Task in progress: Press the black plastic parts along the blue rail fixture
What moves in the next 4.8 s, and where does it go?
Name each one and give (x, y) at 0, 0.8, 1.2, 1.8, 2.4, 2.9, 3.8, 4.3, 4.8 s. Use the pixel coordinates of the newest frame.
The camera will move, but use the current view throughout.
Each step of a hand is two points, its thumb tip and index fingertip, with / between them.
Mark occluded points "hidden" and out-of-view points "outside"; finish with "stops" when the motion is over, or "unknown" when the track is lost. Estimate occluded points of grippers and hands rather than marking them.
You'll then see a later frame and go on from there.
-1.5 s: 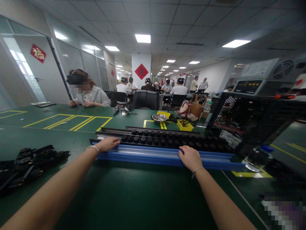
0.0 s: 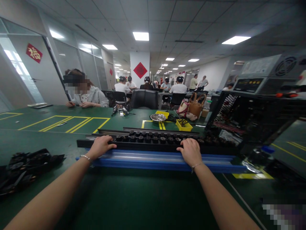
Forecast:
long black socket rail housing: (154, 143) (150, 172) (153, 169) (154, 156) stops
black plastic socket module: (119, 139) (99, 166) (108, 163) (117, 150) hidden hidden hidden hidden hidden
black plastic socket module: (126, 139) (108, 172) (116, 167) (124, 152) stops
black plastic socket module: (133, 139) (119, 172) (126, 168) (131, 152) stops
left hand: (116, 145)/(111, 144) (95, 178)/(89, 175) (106, 173)/(100, 170) (115, 157)/(111, 155) (126, 157)/(124, 144) (124, 157)/(121, 145) (125, 157)/(120, 146) stops
right hand: (178, 147)/(180, 146) (187, 179)/(191, 175) (187, 175)/(191, 173) (179, 162)/(182, 161) stops

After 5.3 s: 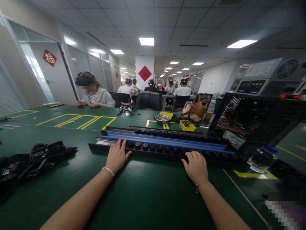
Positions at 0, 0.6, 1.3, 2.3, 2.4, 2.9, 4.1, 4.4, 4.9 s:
black plastic socket module: hidden hidden (123, 144) (121, 144) (121, 144) (118, 143) (115, 142) stops
left hand: (130, 151)/(125, 140) (130, 151)/(128, 143) (131, 152)/(129, 143) (128, 150)/(122, 141) (128, 149)/(122, 141) (125, 148)/(121, 141) (121, 146)/(119, 141) stops

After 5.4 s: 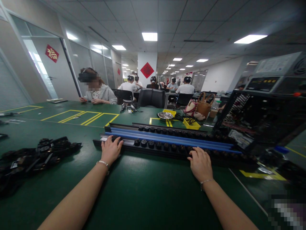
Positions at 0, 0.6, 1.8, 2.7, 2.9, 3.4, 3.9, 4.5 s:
black plastic socket module: (115, 138) (116, 138) (117, 139) (112, 139) (109, 139) (107, 137) (105, 137) (102, 137)
left hand: (122, 142)/(119, 138) (122, 142)/(120, 138) (124, 144)/(123, 138) (118, 142)/(117, 137) (116, 141)/(114, 137) (113, 140)/(112, 136) (110, 139)/(109, 136) (107, 139)/(107, 136)
right hand: (190, 157)/(190, 155) (191, 157)/(191, 155) (155, 151)/(153, 142) (159, 154)/(153, 145) stops

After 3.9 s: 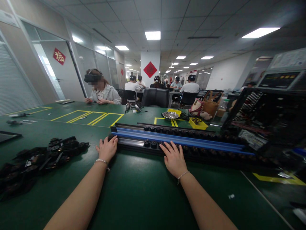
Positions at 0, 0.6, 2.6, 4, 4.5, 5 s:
black plastic socket module: (111, 137) (108, 137) hidden (90, 146) stops
right hand: (167, 156)/(160, 145) (167, 156)/(160, 145) (167, 156)/(160, 145) (164, 154)/(160, 144) (160, 147)/(161, 140) (159, 150)/(159, 141)

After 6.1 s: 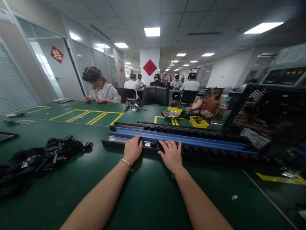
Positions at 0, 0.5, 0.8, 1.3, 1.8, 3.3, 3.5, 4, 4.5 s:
black plastic socket module: (140, 140) (138, 140) (136, 139) (135, 139) (133, 139) (125, 137) (123, 137) (119, 137) (116, 137)
left hand: (141, 141)/(141, 137) (138, 141)/(139, 136) (137, 140)/(137, 136) (136, 140)/(136, 136) (134, 140)/(134, 136) (125, 138)/(126, 134) (124, 138)/(125, 134) (120, 138)/(120, 134) (118, 137)/(118, 133)

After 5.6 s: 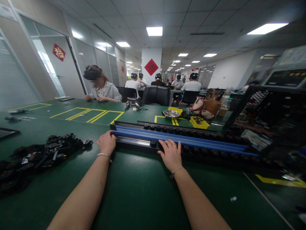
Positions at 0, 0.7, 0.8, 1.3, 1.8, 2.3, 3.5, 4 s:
black plastic socket module: (111, 134) (108, 135) (108, 135) (106, 135) (102, 135) (90, 131) hidden hidden
left hand: (112, 135)/(113, 132) (112, 135)/(110, 134) (112, 135)/(109, 133) (109, 134)/(106, 133) (106, 134)/(102, 133) (94, 131)/(89, 131) (154, 144)/(154, 137) (151, 144)/(150, 139)

